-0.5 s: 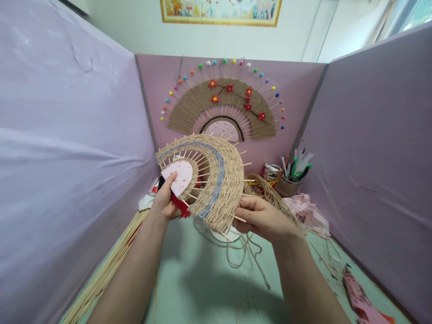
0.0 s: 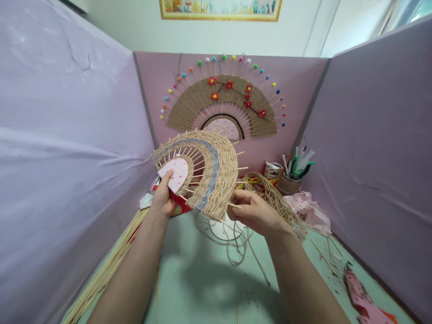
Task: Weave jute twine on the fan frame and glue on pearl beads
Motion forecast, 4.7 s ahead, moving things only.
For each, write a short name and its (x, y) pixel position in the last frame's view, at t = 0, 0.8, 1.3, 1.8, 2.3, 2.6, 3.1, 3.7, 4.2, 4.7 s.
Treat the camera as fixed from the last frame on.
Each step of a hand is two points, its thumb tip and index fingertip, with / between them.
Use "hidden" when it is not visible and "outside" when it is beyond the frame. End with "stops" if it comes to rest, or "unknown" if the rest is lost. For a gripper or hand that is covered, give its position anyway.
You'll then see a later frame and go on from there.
woven jute fan with blue stripe: (200, 173) (203, 180) (197, 178) (197, 178) (199, 179) (198, 180) (197, 184) (199, 196) (202, 194) (197, 226)
long strand of jute twine: (239, 241) (241, 237) (244, 231) (245, 232) (247, 231) (247, 231) (247, 230) (250, 230) (252, 228) (251, 239)
left hand: (175, 172)/(183, 168) (177, 173)/(186, 169) (172, 173)/(178, 169) (172, 174)/(178, 168) (173, 174)/(179, 169) (173, 175)/(178, 169) (173, 178)/(178, 172) (173, 179)/(183, 176) (178, 182)/(185, 178) (174, 211)/(178, 205)
right hand: (230, 210)/(228, 209) (235, 210)/(238, 214) (247, 192)/(252, 198) (247, 195)/(250, 199) (242, 191)/(247, 199) (246, 189)/(247, 193) (253, 188)/(254, 190) (257, 188)/(257, 191) (249, 190)/(252, 196) (244, 209)/(253, 210)

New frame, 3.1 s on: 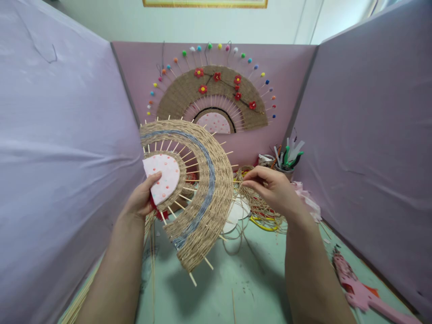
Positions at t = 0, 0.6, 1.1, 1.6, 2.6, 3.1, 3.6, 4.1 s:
woven jute fan with blue stripe: (188, 181) (192, 193) (195, 191) (191, 223) (184, 239) (184, 239) (184, 244) (186, 248)
long strand of jute twine: (239, 223) (241, 224) (243, 222) (243, 232) (237, 232) (237, 229) (237, 228) (238, 225)
left hand: (163, 177)/(168, 170) (163, 178)/(174, 174) (168, 180)/(177, 176) (167, 210)/(171, 203) (158, 222)/(167, 212) (157, 224)/(169, 214) (159, 225)/(169, 216) (161, 228)/(172, 221)
right hand: (243, 181)/(245, 184) (247, 181)/(247, 185) (239, 184)/(242, 189) (236, 203)/(245, 203) (226, 205)/(226, 207) (223, 202)/(226, 206) (224, 195)/(235, 196) (227, 192)/(230, 196)

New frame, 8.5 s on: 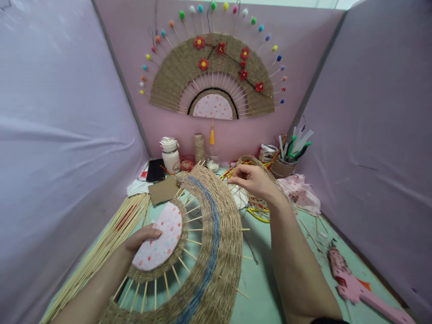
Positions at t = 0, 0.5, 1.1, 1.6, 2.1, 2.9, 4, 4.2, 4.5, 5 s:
woven jute fan with blue stripe: (190, 256) (194, 259) (199, 264) (200, 265) (203, 268) (210, 273) (210, 273) (212, 275) stops
long strand of jute twine: (240, 203) (240, 199) (241, 197) (242, 198) (239, 193) (230, 190) (235, 189) (232, 188) stops
left hand: (161, 235)/(168, 235) (166, 240)/(177, 236) (164, 247)/(175, 243) (164, 251)/(176, 244) (168, 254)/(179, 249) (173, 264)/(185, 259) (170, 263)/(184, 259) (170, 266)/(185, 261) (172, 269)/(185, 262) (175, 270)/(185, 264)
right hand: (227, 180)/(235, 183) (231, 181)/(230, 183) (231, 183)/(234, 187) (228, 187)/(229, 191) (230, 179)/(231, 182) (223, 184)/(225, 182) (225, 182)/(226, 186) (223, 181)/(222, 183) (225, 177)/(226, 180) (230, 179)/(229, 181)

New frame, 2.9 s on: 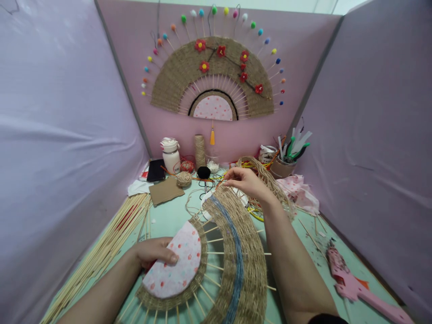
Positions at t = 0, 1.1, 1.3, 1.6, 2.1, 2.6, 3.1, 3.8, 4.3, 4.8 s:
woven jute fan with blue stripe: (211, 272) (211, 272) (213, 273) (213, 274) (215, 274) (212, 272) (211, 269) (210, 259) (209, 250) (207, 246)
long strand of jute twine: (231, 190) (236, 189) (232, 187) (233, 187) (231, 185) (231, 185) (229, 184) (230, 179) (233, 178) (231, 174)
left hand: (174, 263)/(185, 258) (171, 262)/(185, 257) (172, 264)/(186, 260) (173, 268)/(186, 261) (176, 269)/(186, 263) (175, 263)/(185, 257) (177, 258)/(187, 251) (180, 246)/(188, 242) (181, 237)/(187, 234) (176, 234)/(182, 231)
right hand: (223, 183)/(225, 182) (226, 182)/(226, 186) (223, 181)/(223, 183) (225, 177)/(227, 180) (231, 178)/(229, 181) (233, 177)/(229, 184) (228, 180)/(226, 186) (229, 174)/(233, 187) (233, 171)/(236, 181) (240, 162)/(229, 175)

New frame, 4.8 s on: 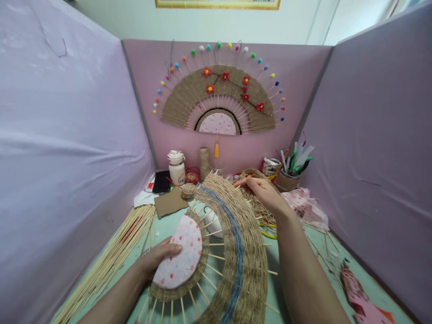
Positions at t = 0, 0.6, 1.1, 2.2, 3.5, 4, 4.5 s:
woven jute fan with blue stripe: (212, 263) (210, 258) (205, 253) (204, 247) (197, 241) (196, 234) (193, 234)
long strand of jute twine: (236, 187) (238, 188) (242, 192) (243, 198) (239, 207) (239, 215) (240, 221)
left hand: (181, 249)/(186, 246) (182, 242)/(186, 241) (180, 235)/(184, 238) (180, 232)/(182, 233) (170, 225)/(180, 220) (168, 223)/(175, 218) (165, 221)/(173, 215)
right hand: (244, 176)/(234, 188) (241, 177)/(237, 189) (241, 178)/(237, 186) (237, 184)/(237, 194) (231, 187)/(227, 196) (232, 188)/(228, 192) (230, 189)/(226, 195)

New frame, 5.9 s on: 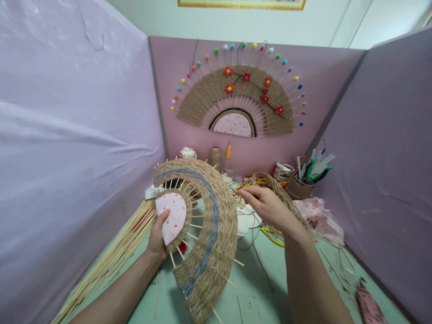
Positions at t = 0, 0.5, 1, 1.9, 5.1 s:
woven jute fan with blue stripe: (198, 225) (197, 220) (224, 183) (216, 175) hidden
long strand of jute twine: (251, 227) (252, 226) (281, 204) (268, 219) (259, 237)
left hand: (172, 213)/(176, 206) (169, 209)/(174, 202) (193, 172)/(198, 165) (188, 170)/(193, 164) unknown
right hand: (239, 191)/(241, 204) (244, 192)/(241, 200) (293, 168)/(275, 168) (284, 167)/(266, 165) (261, 204)/(253, 204)

